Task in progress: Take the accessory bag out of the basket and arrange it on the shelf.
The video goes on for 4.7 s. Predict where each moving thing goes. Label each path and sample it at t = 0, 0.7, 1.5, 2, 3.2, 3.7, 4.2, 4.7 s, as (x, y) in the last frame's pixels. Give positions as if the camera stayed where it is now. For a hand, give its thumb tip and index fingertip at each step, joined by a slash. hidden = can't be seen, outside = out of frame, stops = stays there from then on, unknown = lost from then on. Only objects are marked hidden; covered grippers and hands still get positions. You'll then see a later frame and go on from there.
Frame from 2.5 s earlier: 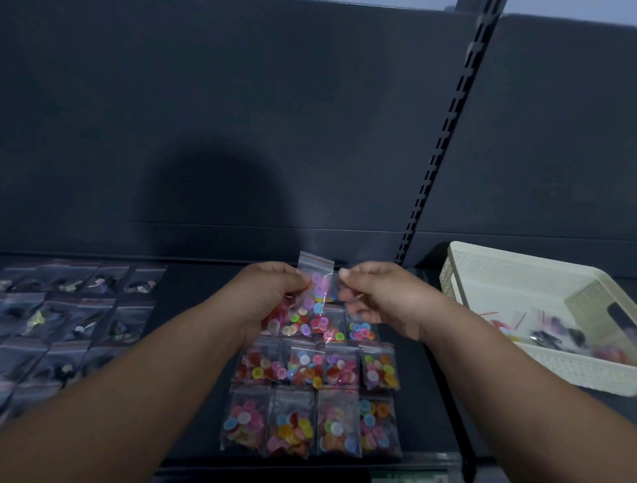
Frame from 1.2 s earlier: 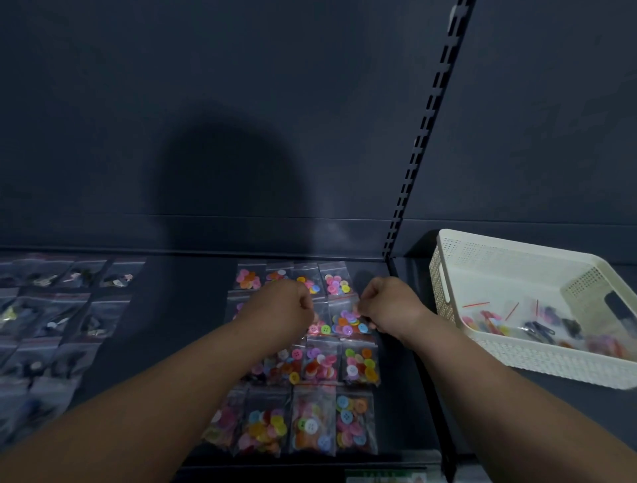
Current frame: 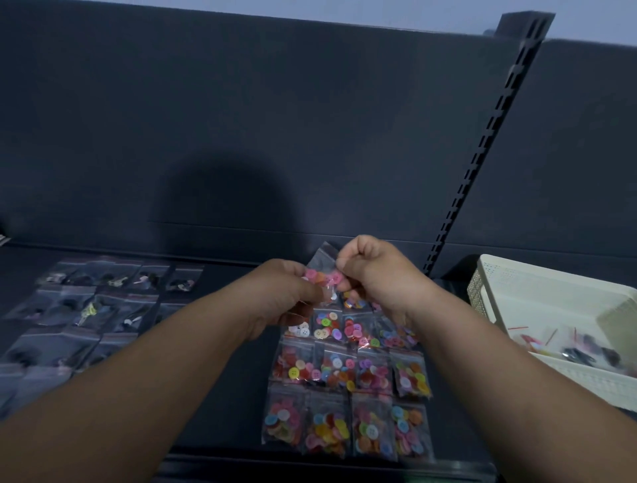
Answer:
bag of mostly pink buttons: (322, 273) (330, 323) (335, 326) stops
bag with pinkish metal presser foot: hidden hidden hidden hidden (555, 345) (593, 292) (612, 289) (595, 288)
bag of yellow, green and pink buttons: hidden hidden hidden hidden hidden (589, 295) (607, 301) (577, 318)
bag of pink, blue and white buttons: hidden hidden hidden hidden (545, 330) (579, 287) (594, 295) (606, 297)
left hand: (330, 297)/(328, 289) (290, 316)/(295, 316) (346, 291)/(341, 264) (544, 319)/(531, 274) (541, 331)/(534, 331) (569, 282)/(567, 281) (575, 293)/(583, 277) (536, 276)/(547, 275)
right hand: (339, 262)/(339, 263) (344, 303)/(334, 306) (393, 292)/(374, 272) (609, 335)/(595, 298) (554, 333)/(526, 306) (578, 297)/(564, 276) (588, 283)/(563, 264) (568, 282)/(590, 277)

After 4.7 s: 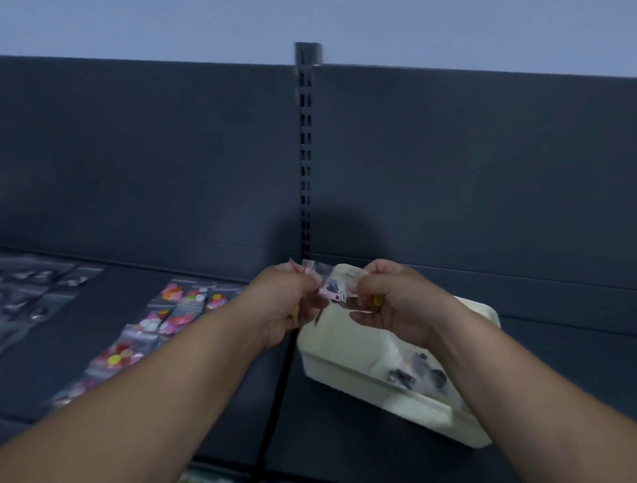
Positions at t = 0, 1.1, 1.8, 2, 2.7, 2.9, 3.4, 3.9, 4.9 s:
bag with pinkish metal presser foot: (332, 286) outside outside outside outside outside outside outside hidden
bag of yellow, green and pink buttons: (296, 311) hidden hidden hidden hidden hidden outside outside outside
bag of pink, blue and white buttons: (377, 300) hidden outside outside outside outside outside outside (11, 280)
left hand: (321, 278)/(321, 276) outside outside outside outside outside outside outside outside
right hand: (346, 284)/(362, 280) outside outside outside outside outside outside outside (4, 282)/outside

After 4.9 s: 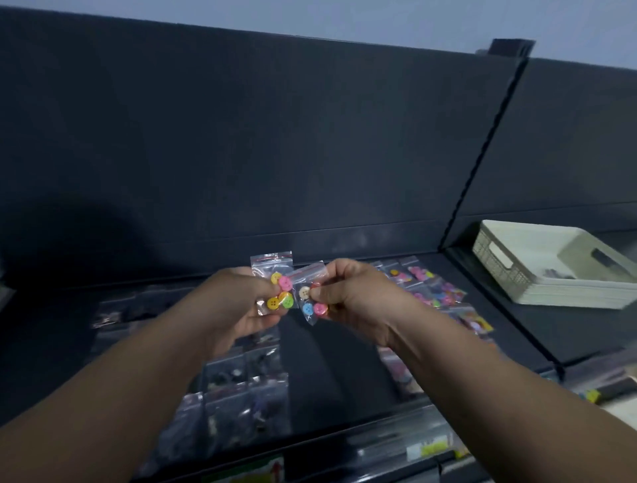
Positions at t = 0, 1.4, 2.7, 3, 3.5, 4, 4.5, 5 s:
bag of yellow, green and pink buttons: (275, 285) (372, 299) hidden hidden (369, 304) stops
bag of pink, blue and white buttons: (312, 294) (375, 264) hidden hidden (378, 274) stops
bag of multicolored buttons: hidden hidden hidden hidden hidden (564, 275) (589, 229) (576, 218)
bag with silver presser foot: hidden hidden hidden hidden hidden hidden (568, 247) (565, 230)
left hand: (281, 290)/(284, 288) (365, 293)/(352, 291) (470, 258)/(454, 223) (563, 255)/(541, 218) (586, 283)/(542, 256) (564, 284)/(558, 276) (564, 247)/(566, 242) (560, 227)/(568, 225)
right hand: (306, 299)/(316, 286) (383, 258)/(384, 251) (519, 260)/(504, 230) (601, 261)/(586, 229) (608, 292)/(560, 263) (570, 280)/(567, 272) (580, 242)/(587, 233) (575, 224)/(571, 219)

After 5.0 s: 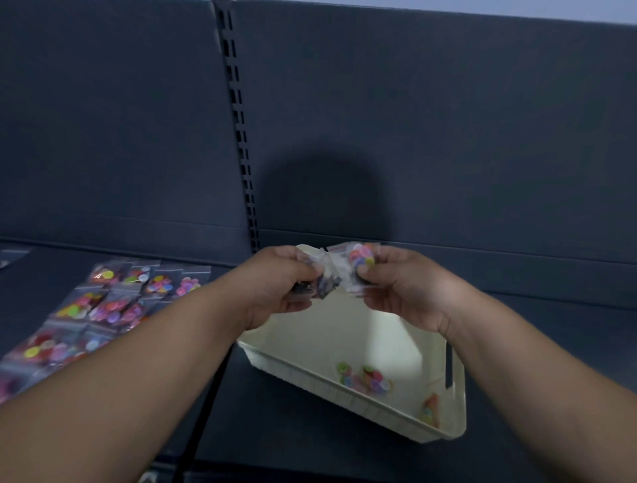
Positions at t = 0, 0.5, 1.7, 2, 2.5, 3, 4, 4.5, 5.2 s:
bag of multicolored buttons: (358, 261) (177, 279) outside (127, 258) (167, 274) stops
bag with dark metal part: hidden hidden hidden (151, 273) (191, 278) (197, 265) (32, 240) outside outside
bag with silver presser foot: (318, 274) (96, 300) outside outside (13, 271) (36, 257) outside outside outside
left hand: (322, 268)/(315, 267) (107, 292)/(130, 279) outside outside (22, 264)/(24, 264) (46, 248)/(46, 250) outside outside outside
right hand: (353, 270)/(345, 260) (162, 297)/(160, 289) outside (125, 258)/(125, 257) (170, 273)/(169, 268) (183, 254)/(184, 259) (26, 240)/(11, 232) outside outside

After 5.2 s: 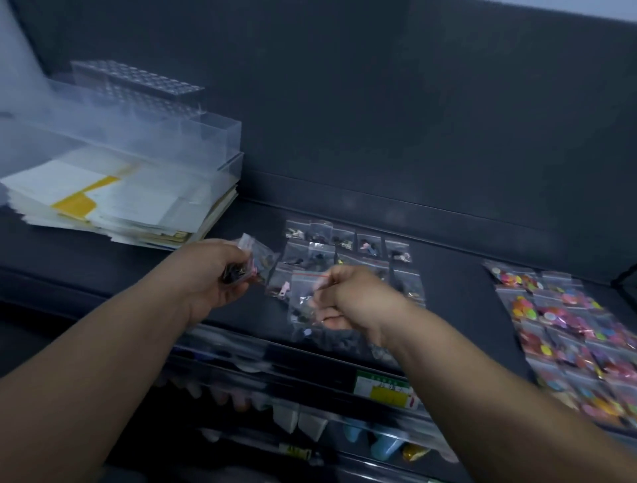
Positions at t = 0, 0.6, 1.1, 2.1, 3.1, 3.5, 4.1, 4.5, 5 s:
bag with dark metal part: (307, 298) (269, 313) (272, 320) stops
bag with silver presser foot: (251, 259) (221, 276) (247, 274) (339, 256) (390, 251) (377, 219) (316, 223) (307, 224) (293, 252)
bag with metal part and pink piece: hidden hidden hidden (419, 254) (443, 255) (434, 240) (395, 249) (381, 259) (335, 269)
left hand: (250, 253)/(255, 250) (216, 270)/(224, 262) (247, 269)/(251, 263) (340, 257)/(344, 243) (384, 239)/(389, 233) (366, 210)/(371, 208) (314, 225)/(315, 219) (315, 214)/(316, 210) (299, 238)/(300, 233)
right hand: (318, 300)/(318, 290) (281, 304)/(277, 309) (286, 268)/(288, 275) (413, 248)/(423, 247) (438, 259)/(445, 251) (429, 237)/(437, 232) (396, 250)/(397, 245) (385, 254)/(380, 250) (339, 271)/(336, 260)

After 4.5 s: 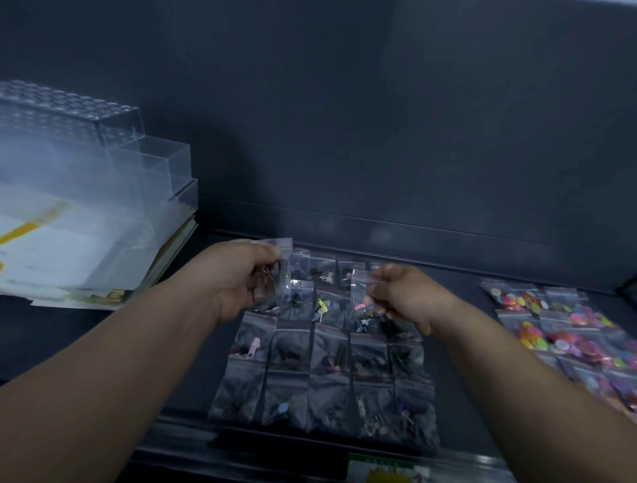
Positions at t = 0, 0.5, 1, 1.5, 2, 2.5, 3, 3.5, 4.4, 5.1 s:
bag with silver presser foot: (273, 269) (259, 303) (250, 338) (251, 347) hidden hidden hidden hidden hidden hidden
bag with metal part and pink piece: (366, 297) (313, 318) (292, 340) (291, 349) hidden hidden hidden hidden hidden hidden
left hand: (282, 255)/(283, 251) (265, 285)/(266, 279) (255, 318)/(262, 317) (262, 309)/(256, 294) (411, 303)/(404, 268) outside outside outside outside outside
right hand: (371, 290)/(364, 287) (318, 320)/(313, 307) (299, 333)/(297, 329) (301, 327)/(304, 297) (438, 332)/(431, 293) outside outside outside outside outside

